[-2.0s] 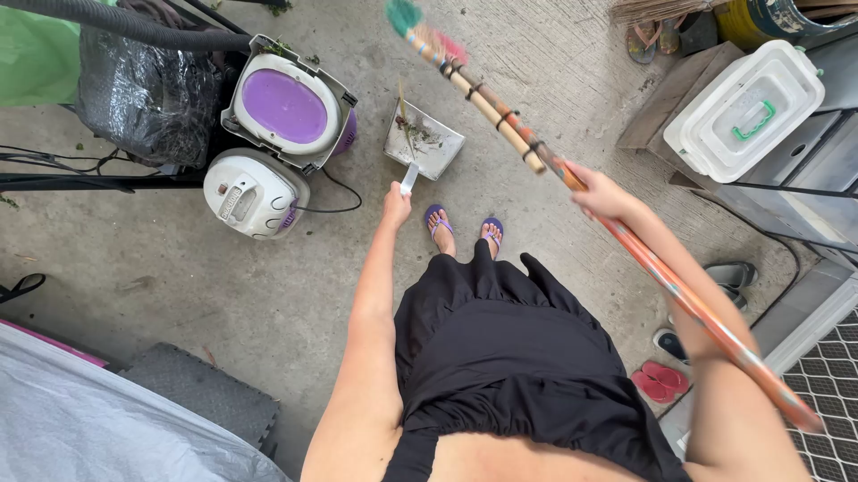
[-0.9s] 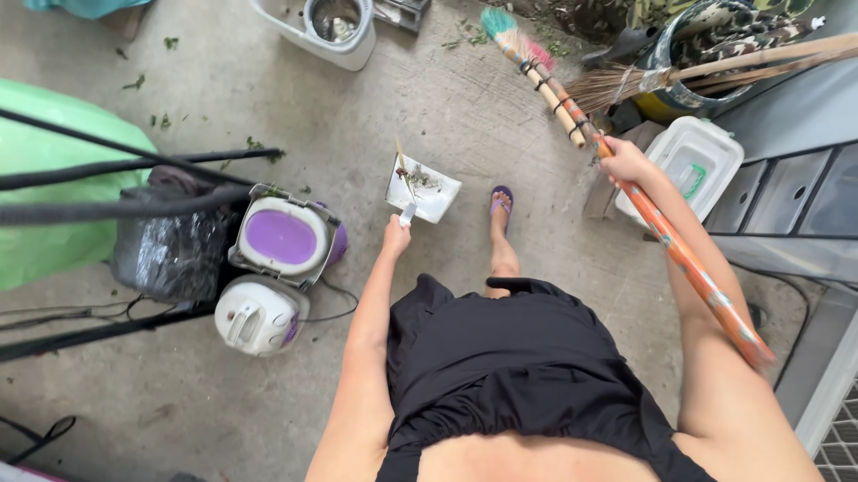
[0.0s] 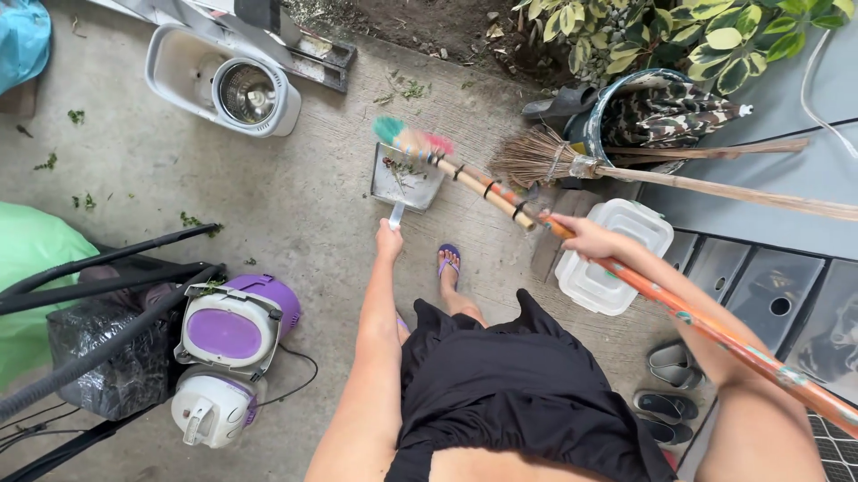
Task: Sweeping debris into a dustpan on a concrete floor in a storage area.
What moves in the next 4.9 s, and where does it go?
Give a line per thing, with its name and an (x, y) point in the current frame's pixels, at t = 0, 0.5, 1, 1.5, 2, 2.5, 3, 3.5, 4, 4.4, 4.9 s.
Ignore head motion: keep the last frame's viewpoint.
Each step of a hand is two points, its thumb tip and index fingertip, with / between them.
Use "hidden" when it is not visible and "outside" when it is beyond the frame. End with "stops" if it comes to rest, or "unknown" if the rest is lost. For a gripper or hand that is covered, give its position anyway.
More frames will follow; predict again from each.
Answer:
orange-handled broom with green and pink bristles: (560, 229) (540, 178) (559, 193) (492, 176) (572, 175) (534, 206) (493, 157) (519, 227) (485, 186) (507, 257) (463, 166)
white long-handled dustpan: (406, 179) (411, 185) (405, 187) (392, 185) (393, 184) (387, 199) (382, 210) (380, 212) (379, 210) stops
left hand: (400, 219)/(390, 217) (403, 222)/(393, 220) (393, 219)/(384, 217) (393, 220)/(382, 219) (386, 226)/(377, 226) (378, 242)/(369, 240) (379, 246)/(369, 247) (382, 250)/(370, 249) (377, 258)/(367, 258) (380, 255)/(369, 256) (376, 263)/(370, 265)
right hand: (565, 245)/(543, 210) (540, 192)/(525, 170) (567, 211)/(543, 175) (495, 185)/(474, 165) (576, 195)/(557, 161) (537, 221)/(521, 195) (492, 170)/(481, 149) (525, 242)/(495, 218) (488, 198)/(470, 178) (515, 269)/(483, 243) (463, 178)/(448, 155)

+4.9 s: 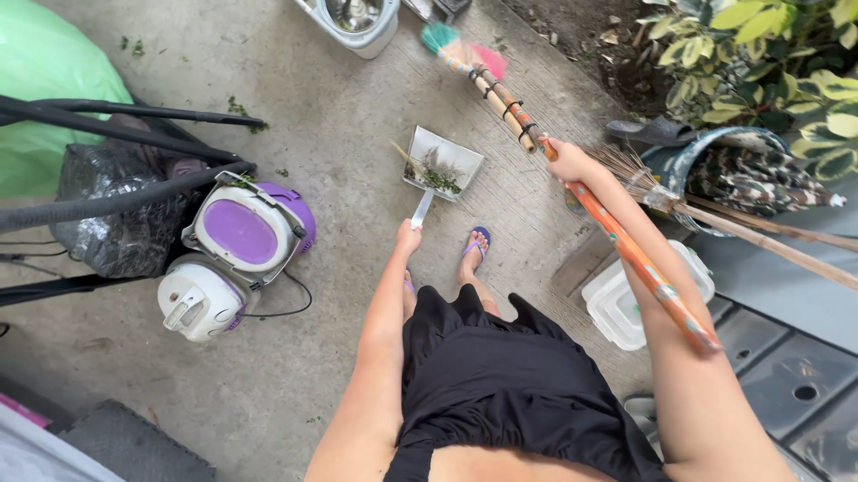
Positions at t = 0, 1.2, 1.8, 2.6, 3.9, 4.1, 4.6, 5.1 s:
orange-handled broom with green and pink bristles: (552, 154) (540, 136) (570, 169) (556, 192) (545, 137) (519, 155) (543, 252) (544, 269)
white long-handled dustpan: (441, 166) (415, 167) (412, 164) (438, 142) (435, 150) (421, 172) (402, 188) (393, 226)
left hand: (425, 219)/(416, 218) (412, 204)/(402, 207) (417, 201)/(408, 203) (439, 185)/(427, 186) (426, 197)/(416, 197) (413, 209)/(403, 211) (397, 226)/(388, 225) (372, 268)/(366, 263)
right hand: (549, 166)/(541, 138) (538, 151)/(528, 130) (577, 186)/(549, 155) (556, 202)/(534, 175) (546, 150)/(534, 126) (521, 166)/(508, 146) (549, 269)/(519, 232) (538, 280)/(535, 258)

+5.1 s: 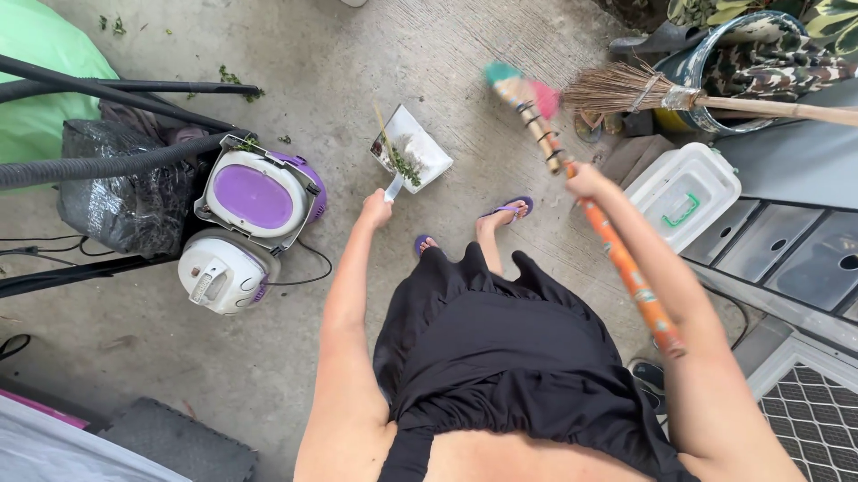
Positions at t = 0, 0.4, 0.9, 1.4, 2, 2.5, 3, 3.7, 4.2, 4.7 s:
orange-handled broom with green and pink bristles: (572, 174) (548, 221) (592, 194) (544, 212) (496, 185) (526, 80) (453, 27) outside outside outside
white long-handled dustpan: (410, 151) (413, 171) (409, 171) (399, 179) (369, 179) (357, 149) (323, 129) (313, 143) (303, 130) (294, 116)
left hand: (394, 199)/(387, 195) (403, 203)/(394, 200) (401, 209)/(393, 204) (395, 208)/(384, 206) (383, 204)/(374, 205) (368, 182)/(361, 190) (350, 158)/(345, 167) (336, 153)/(335, 163) (325, 135)/(322, 146) (315, 121)/(317, 135)
right hand: (568, 184)/(560, 166) (546, 233)/(527, 204) (584, 207)/(577, 190) (542, 228)/(524, 196) (496, 197)/(473, 177) (538, 103)/(506, 69) (459, 43)/(422, 30) outside/(335, 4) outside outside

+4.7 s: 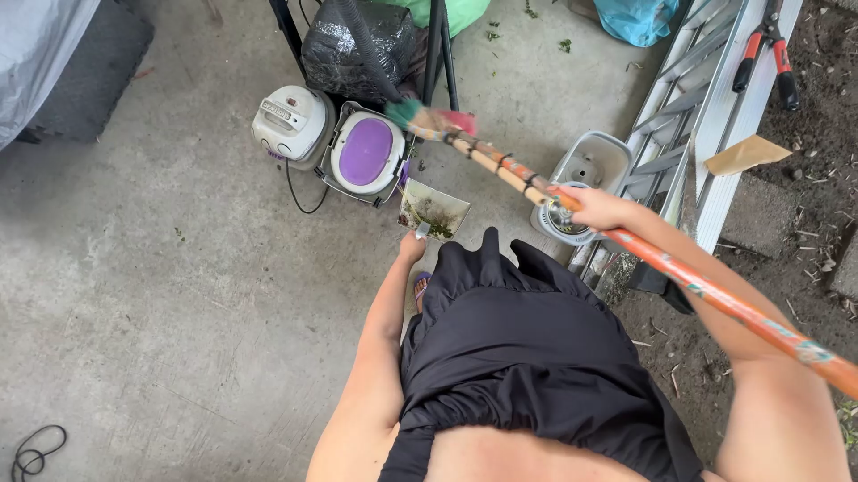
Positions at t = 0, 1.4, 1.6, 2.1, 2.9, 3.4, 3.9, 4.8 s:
orange-handled broom with green and pink bristles: (571, 202) (589, 240) (558, 228) (591, 243) (524, 217) (521, 215) (531, 262) (515, 310)
white long-handled dustpan: (432, 212) (435, 212) (436, 212) (433, 210) (426, 237) (411, 247) (394, 255) (386, 264)
left hand: (430, 229)/(420, 228) (435, 232)/(427, 232) (436, 230)/(428, 230) (433, 230)/(424, 228) (430, 259)/(422, 262) (407, 278)/(399, 277) (388, 290)/(378, 283) (386, 295)/(379, 292)
right hand: (573, 217)/(546, 185) (596, 253)/(577, 219) (562, 240)/(544, 217) (601, 257)/(578, 226) (526, 224)/(513, 216) (522, 225)/(504, 210) (537, 275)/(517, 249) (518, 326)/(495, 294)

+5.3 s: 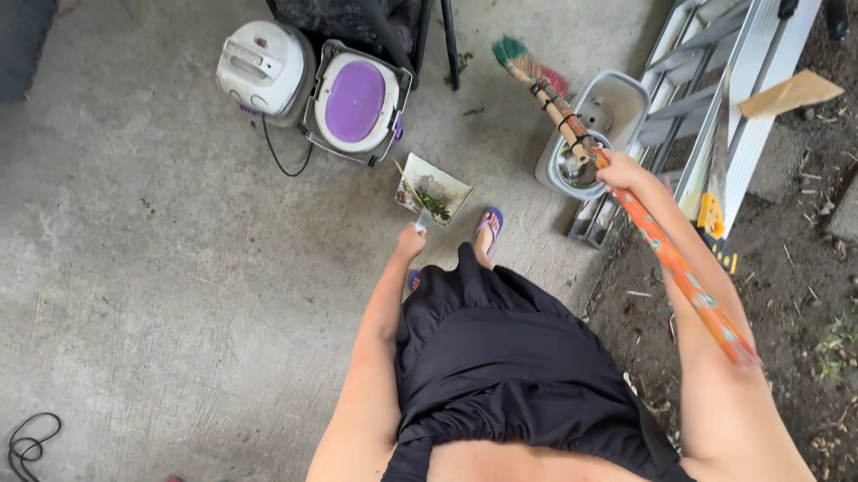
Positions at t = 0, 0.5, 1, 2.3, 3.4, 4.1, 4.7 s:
orange-handled broom with green and pink bristles: (603, 163) (596, 170) (629, 78) (616, 109) (607, 117) (679, 109) (707, 41)
white long-handled dustpan: (432, 193) (460, 143) (459, 127) (458, 106) (473, 108) (498, 72) outside
left hand: (429, 222)/(421, 220) (463, 176)/(452, 174) (463, 161)/(453, 162) (469, 146)/(459, 147) (475, 148)/(465, 150) (496, 113)/(487, 116) (549, 32)/(540, 33)
right hand: (595, 175)/(587, 154) (596, 184)/(574, 160) (627, 88)/(612, 63) (612, 122)/(597, 97) (605, 128)/(598, 102) (673, 127)/(672, 89) (698, 39)/(702, 23)

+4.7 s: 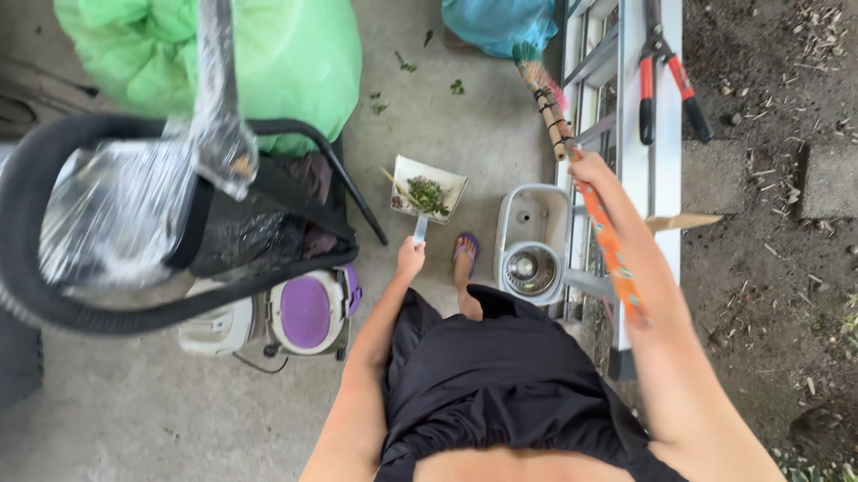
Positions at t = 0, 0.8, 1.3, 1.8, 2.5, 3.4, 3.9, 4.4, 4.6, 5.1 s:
orange-handled broom with green and pink bristles: (579, 166) (596, 157) (551, 180) (546, 176) (556, 169) (532, 171) (550, 139) (476, 50) (449, 66) (510, 118)
white long-handled dustpan: (428, 191) (418, 164) (415, 153) (410, 152) (409, 153) (399, 152) (394, 149) (390, 151) (386, 153) (385, 161)
left hand: (427, 233)/(420, 233) (414, 204)/(406, 207) (409, 192)/(401, 193) (405, 187)/(396, 187) (406, 184)/(397, 185) (400, 183)/(391, 184) (396, 180)/(389, 182) (399, 184)/(391, 189) (398, 185)/(390, 190) (395, 191)/(391, 198)
right hand: (569, 170)/(569, 147) (587, 171)/(584, 146) (545, 188)/(537, 184) (539, 178)/(542, 159) (546, 170)/(545, 171) (525, 172)/(527, 176) (544, 143)/(534, 137) (465, 56)/(465, 56) (441, 70)/(441, 75) (515, 124)/(496, 115)

